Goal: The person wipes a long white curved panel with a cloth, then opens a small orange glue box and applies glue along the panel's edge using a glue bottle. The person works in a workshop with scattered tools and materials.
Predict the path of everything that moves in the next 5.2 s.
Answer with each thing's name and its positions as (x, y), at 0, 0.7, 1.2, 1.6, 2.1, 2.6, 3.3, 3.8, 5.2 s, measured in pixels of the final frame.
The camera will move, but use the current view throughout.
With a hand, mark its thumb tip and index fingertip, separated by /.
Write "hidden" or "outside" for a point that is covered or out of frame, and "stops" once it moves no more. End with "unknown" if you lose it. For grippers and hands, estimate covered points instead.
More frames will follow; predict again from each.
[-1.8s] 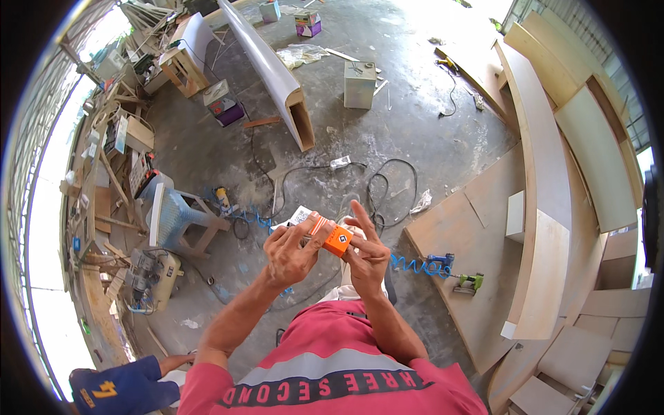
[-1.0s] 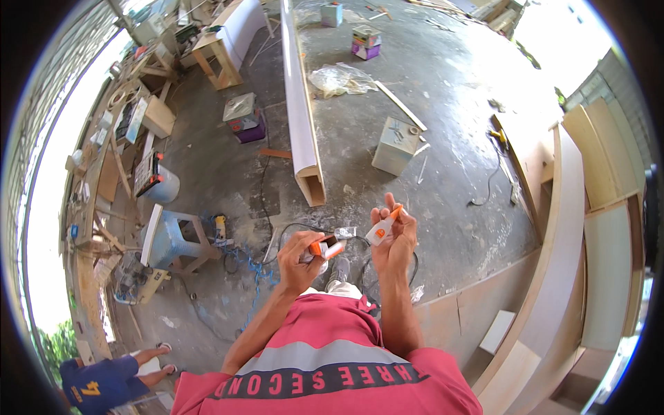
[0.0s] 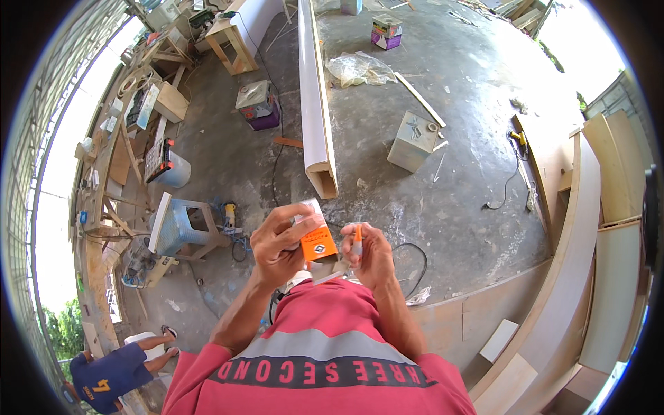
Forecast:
orange and white glue box: (314, 232) (311, 194) (304, 150) (311, 153) (351, 194) (407, 175) (416, 115) stops
small white glue bottle: (357, 247) (343, 228) (348, 199) (353, 187) (376, 208) hidden hidden hidden (401, 50)
orange conical bottle cap: (358, 232) (355, 200) (368, 177) (370, 167) (381, 195) (434, 163) (457, 135) (442, 94) (405, 25)
crumpled white cloth: (265, 274) (283, 233) (276, 141) (290, 177) (301, 201) (318, 172) (406, 139) (425, 115) (398, 49)
left hand: (317, 237)/(318, 219) (315, 204)/(329, 202) (295, 139)/(315, 128) (308, 140)/(316, 121) (314, 192)/(315, 177) (325, 153)/(327, 155) (409, 123)/(408, 127) (436, 111)/(433, 106) (402, 41)/(405, 43)
right hand: (370, 225)/(350, 230) (354, 202)/(331, 208) (340, 176)/(346, 165) (342, 166)/(343, 159) (370, 194)/(370, 196) (424, 161)/(423, 165) (441, 140)/(439, 144) (427, 121)/(424, 115) (405, 50)/(408, 62)

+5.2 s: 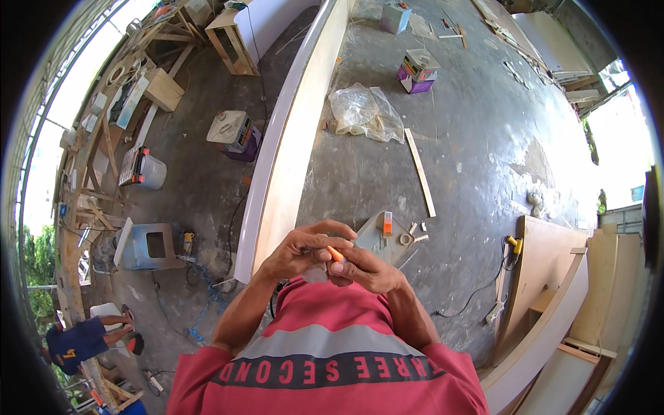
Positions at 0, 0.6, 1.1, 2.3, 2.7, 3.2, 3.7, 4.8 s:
small white glue bottle: (328, 260) (349, 261) (390, 241) (444, 287) (443, 321) (421, 286) (403, 274) (425, 276)
orange conical bottle cap: (335, 253) (363, 257) (353, 230) hidden (429, 258) (429, 258) (429, 258) hidden
crumpled white cloth: (314, 273) (340, 278) (336, 254) (358, 264) (354, 266) (398, 285) (391, 289) (429, 284)
left hand: (331, 254)/(346, 244) (340, 245)/(353, 249) (321, 215)/(333, 216) (375, 247)/(368, 254) (364, 248)/(360, 250) (415, 283)/(419, 272) (405, 276)/(407, 267) (433, 278)/(441, 263)
right hand: (336, 260)/(335, 274) (342, 267)/(340, 259) (381, 242)/(375, 239) (435, 279)/(432, 282) (438, 308)/(434, 311) (411, 279)/(411, 279) (386, 275)/(390, 271) (475, 269)/(472, 254)

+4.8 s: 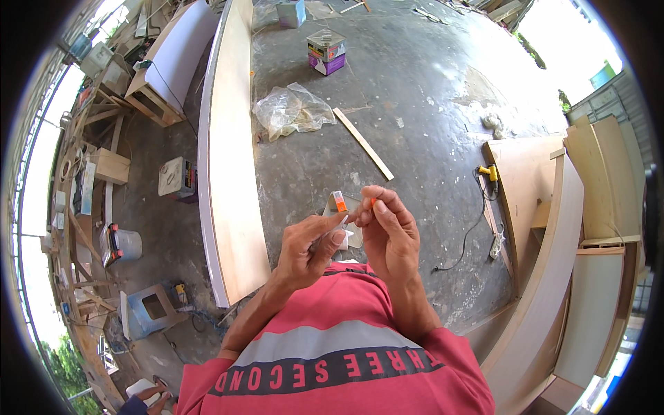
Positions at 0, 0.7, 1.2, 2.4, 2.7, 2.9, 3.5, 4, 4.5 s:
small white glue bottle: (332, 234) (336, 230) (336, 232) (329, 242) (326, 238) (317, 239) (304, 242) (280, 244) (253, 242)
crumpled white cloth: (340, 241) (321, 243) (321, 243) (320, 250) (316, 249) (307, 251) (294, 256) (272, 259) (249, 258)
tiny orange nozzle tip: (367, 202) (359, 203) (359, 204) (367, 211) (369, 213) (356, 210) (351, 207) (337, 208) hidden
left hand: (341, 234)/(346, 215) (348, 231)/(350, 206) (350, 230)/(352, 212) (339, 250)/(351, 237) (338, 241)/(340, 222) (330, 244)/(329, 225) (318, 242)/(317, 218) (294, 244)/(290, 223) (263, 241)/(254, 222)
right hand: (382, 205)/(369, 191) (368, 201)/(360, 192) (367, 203)/(360, 196) (356, 221)/(361, 216) (340, 212)/(349, 210) (330, 215)/(338, 211) (314, 217)/(323, 212) (291, 214)/(302, 214) (284, 179)/(292, 178)

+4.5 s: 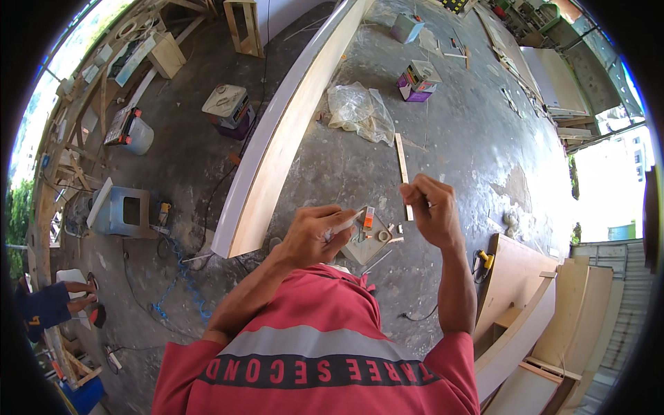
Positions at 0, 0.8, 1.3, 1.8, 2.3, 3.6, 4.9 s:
small white glue bottle: (342, 225) (285, 210) (336, 199) (332, 235) (322, 291) (304, 288) (379, 257)
crumpled white cloth: (329, 237) (282, 212) (350, 210) (359, 231) (341, 279) (316, 295) (359, 244)
left hand: (352, 229)/(357, 209) (298, 220)/(295, 200) (350, 203)/(340, 196) (337, 228)/(330, 231) (324, 283)/(311, 288) (320, 282)/(303, 280) (359, 247)/(354, 237)
right hand: (403, 190)/(408, 193) (369, 310)/(364, 315) (390, 317)/(388, 320) (417, 246)/(417, 247) (369, 199)/(366, 198) (359, 254)/(360, 247) (371, 256)/(376, 255)

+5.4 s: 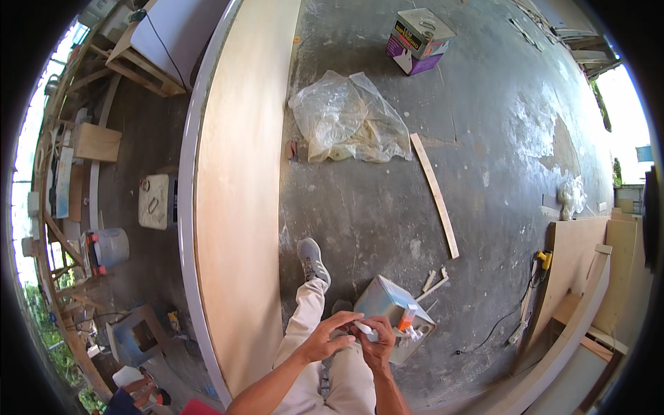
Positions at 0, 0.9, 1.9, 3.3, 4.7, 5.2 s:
small white glue bottle: (364, 328) (224, 185) (315, 184) (322, 206) (302, 224) (141, 292)
short wooden stick: (428, 280) (428, 280) (393, 200) (319, 197) stops
clump of sawdust: hidden hidden hidden hidden (351, 138) (356, 151)
left hand: (352, 338)/(360, 317) (235, 187)/(228, 183) (324, 188)/(322, 182) (321, 209)/(320, 200) (307, 225)/(304, 225) (151, 281)/(153, 282)
right hand: (356, 328)/(364, 321) (356, 229)/(357, 228) (387, 205)/(392, 208) (327, 119)/(323, 119) (345, 141)/(345, 139) (356, 146)/(354, 146)

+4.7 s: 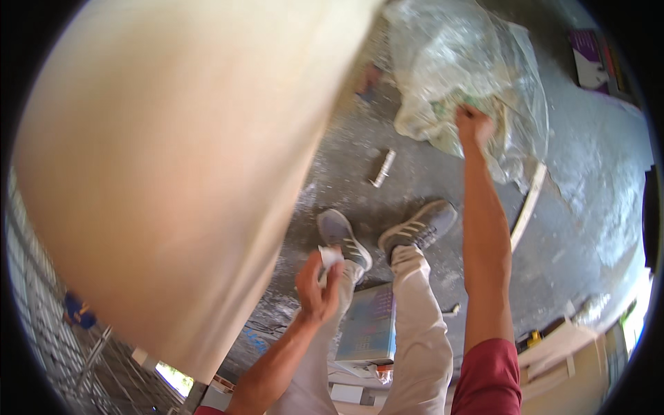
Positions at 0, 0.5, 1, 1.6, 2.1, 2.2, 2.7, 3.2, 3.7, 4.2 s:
small white glue bottle: (330, 257) (107, 366) (83, 227) (64, 124) (66, 120) (62, 128) (127, 289) (134, 298) stops
clump of sawdust: (468, 111) (475, 169) (351, 319) (314, 341) (256, 329) (245, 333) (238, 351) (215, 364) (175, 350) (175, 348)
left hand: (336, 266)/(334, 260) (112, 362)/(113, 351) (86, 237)/(90, 226) (63, 135)/(78, 135) (68, 137)/(81, 137) (66, 145)/(78, 144) (131, 301)/(133, 281) (139, 306)/(135, 289) (139, 306)/(135, 293) (137, 309)/(131, 293)
right hand: (457, 109)/(458, 105) (479, 163)/(475, 157) (352, 319)/(351, 307) (313, 343)/(312, 330) (257, 337)/(258, 319) (248, 342)/(248, 326) (240, 357)/(240, 346) (214, 367)/(216, 357) (183, 356)/(173, 350) (185, 360)/(179, 355)

